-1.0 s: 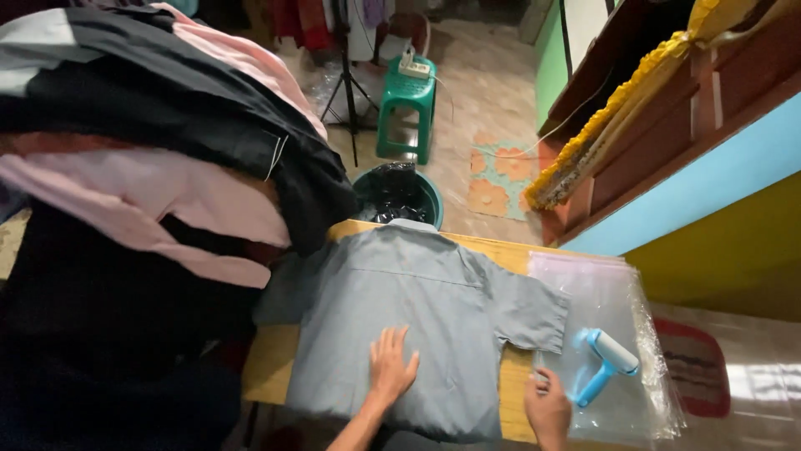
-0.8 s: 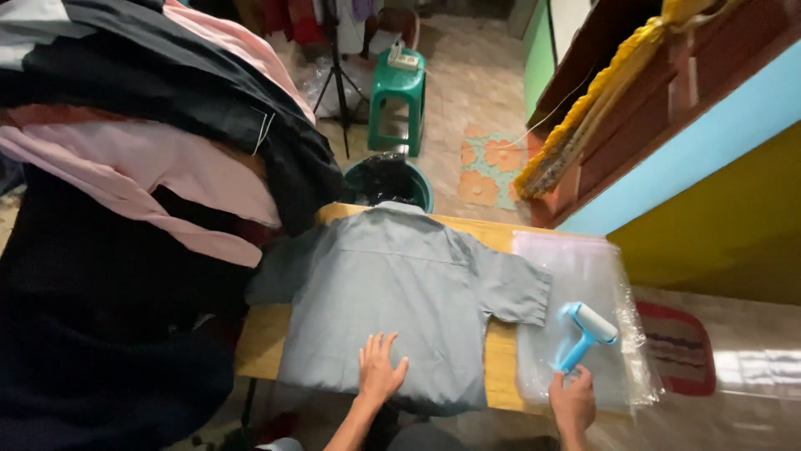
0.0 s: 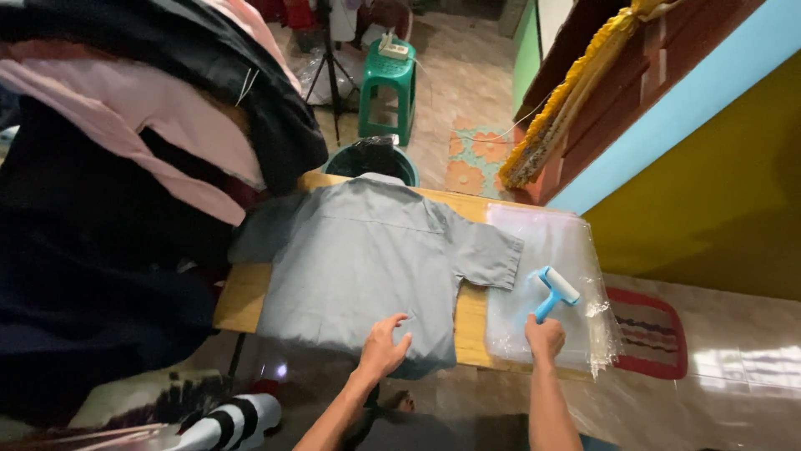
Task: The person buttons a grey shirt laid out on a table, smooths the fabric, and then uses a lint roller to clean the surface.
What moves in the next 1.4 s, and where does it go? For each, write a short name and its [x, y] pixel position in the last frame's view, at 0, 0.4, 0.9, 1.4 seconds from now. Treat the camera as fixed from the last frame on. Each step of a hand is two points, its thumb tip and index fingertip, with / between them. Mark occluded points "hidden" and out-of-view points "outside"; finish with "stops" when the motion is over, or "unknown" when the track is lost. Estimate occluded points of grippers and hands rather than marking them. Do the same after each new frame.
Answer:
blue lint roller: [554, 293] [415, 246] [336, 242] [331, 244]
left hand: [410, 333]/[407, 316] [424, 282]/[416, 289] [342, 264]/[335, 269] [474, 270]/[459, 245]
right hand: [531, 314]/[532, 326] [417, 298]/[419, 295] [497, 294]/[496, 291] [630, 310]/[636, 304]

